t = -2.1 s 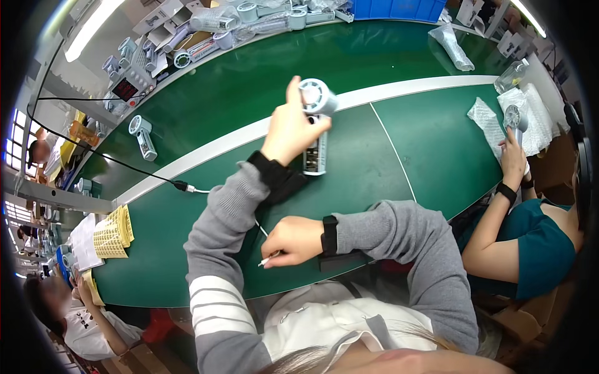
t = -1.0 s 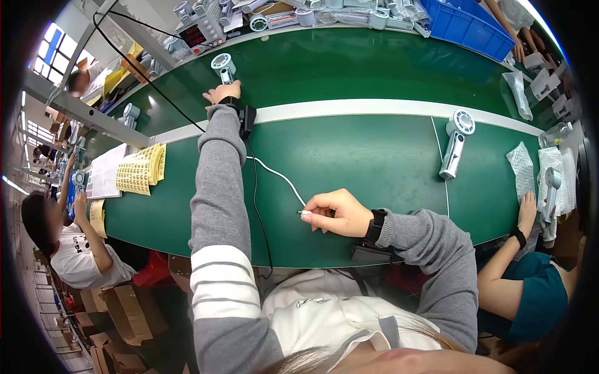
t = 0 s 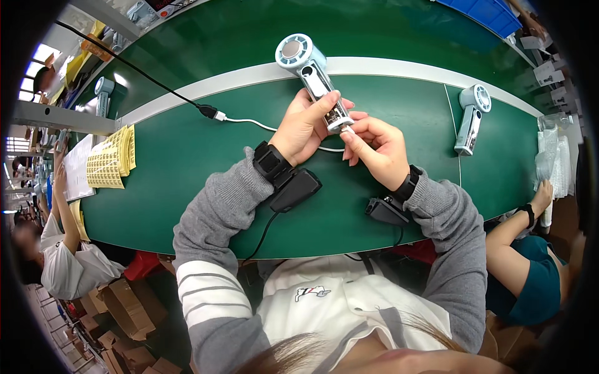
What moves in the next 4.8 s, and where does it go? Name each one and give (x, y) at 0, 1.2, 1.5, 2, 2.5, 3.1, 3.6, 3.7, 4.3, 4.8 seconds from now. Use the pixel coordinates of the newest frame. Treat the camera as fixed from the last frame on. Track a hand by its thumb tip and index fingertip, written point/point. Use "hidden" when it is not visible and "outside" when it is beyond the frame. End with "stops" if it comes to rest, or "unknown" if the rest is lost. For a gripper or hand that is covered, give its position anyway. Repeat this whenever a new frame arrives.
light blue handheld fan: (315, 82) (303, 85) (259, 66) (44, 307) (58, 265) (410, 93) (467, 117) stops
light blue handheld fan: (103, 96) (103, 96) (103, 96) (103, 96) (103, 96) (103, 96) (103, 96) (103, 96) (103, 96) (247, 10)
white USB charging cable: (276, 130) (275, 123) (300, 136) (292, 130) (294, 130) (303, 163) (244, 138) (302, 184) (266, 130) (272, 141)
left hand: (333, 92)/(335, 91) (333, 92)/(313, 75) (259, 57)/(251, 47) unknown
right hand: (348, 135)/(344, 135) (346, 134)/(343, 138) (337, 138)/(336, 140) (342, 142)/(338, 147) (339, 142)/(337, 147) (314, 214)/(316, 208) (318, 238)/(319, 231) (320, 236)/(322, 230) (326, 160)/(320, 157) (329, 165)/(321, 163)

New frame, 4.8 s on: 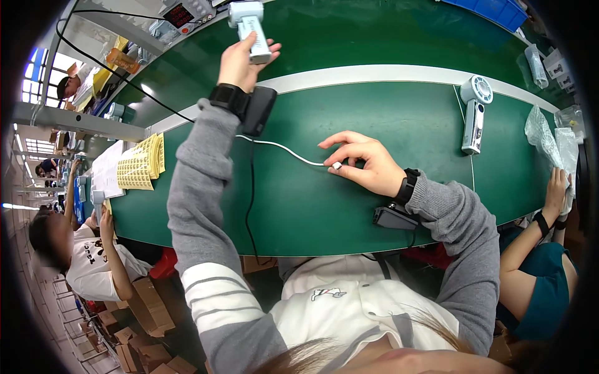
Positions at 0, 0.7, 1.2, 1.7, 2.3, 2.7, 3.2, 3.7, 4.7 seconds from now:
light blue handheld fan: (251, 30) (314, 60) (309, 72) (305, 79) (297, 82) (284, 86) (97, 220) (135, 319) (482, 109)
white USB charging cable: (285, 148) (320, 139) (284, 123) (287, 121) (288, 124) (285, 119) (305, 123) (298, 121) (323, 179)
left hand: (255, 33)/(260, 35) (324, 74)/(332, 70) (330, 78)/(334, 74) (334, 82)/(342, 75) (347, 94)/(333, 75) (329, 79)/(335, 79) (72, 261)/(49, 155) (91, 327)/(58, 302) (457, 103)/(445, 51)
right hand: (340, 169)/(332, 167) (361, 139)/(351, 127) (357, 135)/(346, 135) (359, 132)/(351, 129) (362, 126)/(354, 132) (360, 126)/(355, 128) (354, 130)/(349, 134) (346, 129)/(342, 132) (322, 216)/(321, 208)

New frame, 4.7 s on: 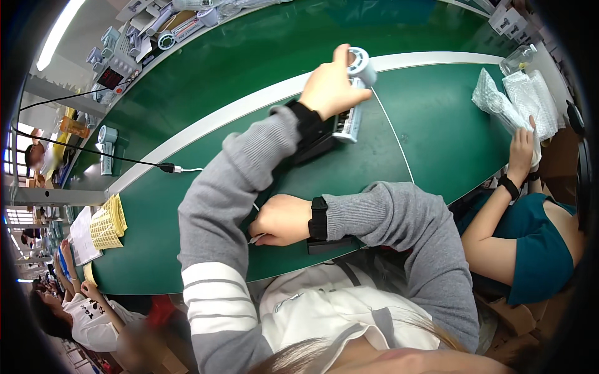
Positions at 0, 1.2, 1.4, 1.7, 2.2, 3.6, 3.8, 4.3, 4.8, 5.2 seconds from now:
light blue handheld fan: (353, 95) (491, 92) (491, 92) (491, 92) (491, 92) (491, 92) (491, 92) (491, 92) hidden hidden
light blue handheld fan: (107, 150) (107, 150) (107, 150) (120, 137) (43, 225) (212, 133) (206, 134) (202, 136) (66, 294) (62, 335)
white USB charging cable: (255, 206) (230, 152) (232, 151) (231, 152) (231, 153) (202, 159) (238, 166) (240, 160) (219, 156) (220, 157)
left hand: (365, 92)/(342, 45) (81, 175)/(86, 170) (101, 168)/(106, 171) (130, 141)/(127, 149) (59, 208)/(60, 197) (222, 133)/(234, 125) (233, 138)/(225, 124) (224, 134)/(217, 121) (45, 283)/(32, 250) unknown
right hand: (261, 239)/(260, 232) (281, 132)/(274, 136) (286, 125)/(278, 131) unknown

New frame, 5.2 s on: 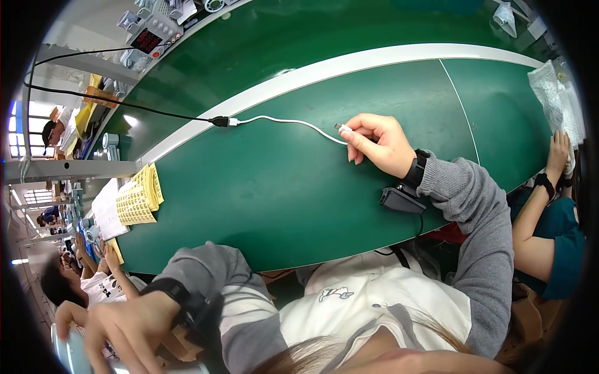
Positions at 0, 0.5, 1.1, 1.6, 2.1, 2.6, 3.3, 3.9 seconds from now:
light blue handheld fan: (89, 360) (134, 129) (456, 75) (463, 86) stops
white USB charging cable: (298, 122) (292, 122) (270, 148) (269, 145) (315, 127) (302, 137) (298, 146) (300, 140)
left hand: outside/(68, 349) (108, 133)/(100, 101) (470, 68)/(459, 35) (441, 66)/(421, 43) (336, 88)/(332, 81) (375, 144)/(379, 147) (377, 194)/(370, 210) (384, 189)/(381, 199)
right hand: (347, 134)/(343, 137) (341, 148)/(338, 152) (335, 220)/(338, 215) (341, 222)/(340, 218) (362, 108)/(351, 113) (368, 114)/(342, 115) (366, 175)/(318, 146) (372, 130)/(319, 154)

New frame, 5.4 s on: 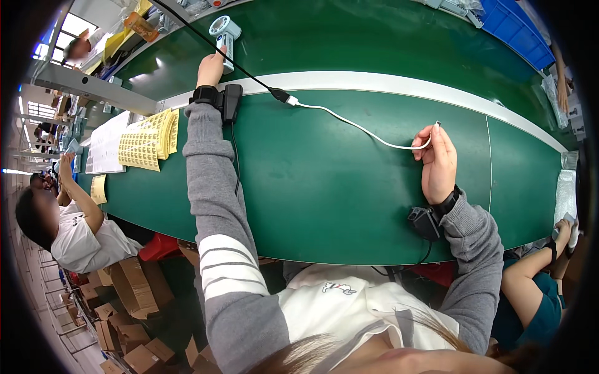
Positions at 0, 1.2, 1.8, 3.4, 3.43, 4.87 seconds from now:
light blue handheld fan: (225, 44) (374, 89) (375, 101) (106, 198) (141, 146) (548, 206)
white USB charging cable: (365, 130) (365, 158) (366, 157) (356, 142) (357, 142) (363, 190)
left hand: (221, 44)/(223, 55) (366, 98)/(382, 93) (389, 118)/(388, 100) (124, 127)/(85, 114) (178, 90)/(131, 68) (453, 51)/(447, 44)
right hand: (437, 128)/(422, 135) (404, 159)/(391, 168) (405, 153)/(397, 166) (392, 156)/(383, 164) (392, 157)/(383, 164) (378, 236)/(374, 236)

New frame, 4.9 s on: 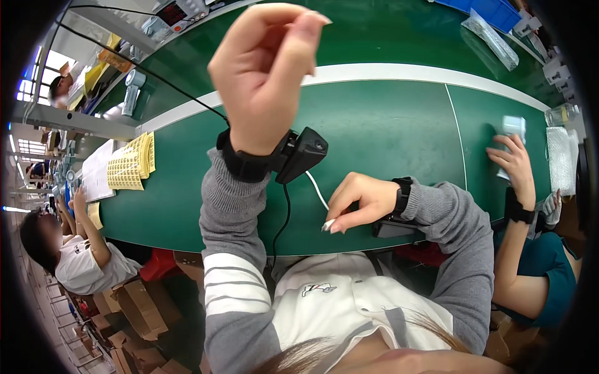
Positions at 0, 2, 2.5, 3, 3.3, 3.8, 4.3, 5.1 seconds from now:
light blue handheld fan: (132, 92) (132, 92) (132, 92) (140, 94) (74, 144) (218, 55) (291, 65) (314, 86)
white USB charging cable: (314, 184) (310, 124) (310, 122) (313, 122) (310, 123) (318, 126) (316, 127) (328, 139)
left hand: (311, 21)/(318, 17) (158, 96)/(140, 108) (175, 87)/(152, 91) (180, 84)/(177, 85) (150, 89)/(150, 82) (272, 84)/(255, 39) (303, 78)/(314, 70) (342, 110)/(326, 84)
right hand: (337, 227)/(336, 228) (371, 117)/(364, 133) (368, 117)/(361, 133) (367, 118)/(360, 133) (365, 116)/(359, 132) (366, 119)/(358, 134) (357, 131)/(351, 143) (357, 133)/(352, 142)

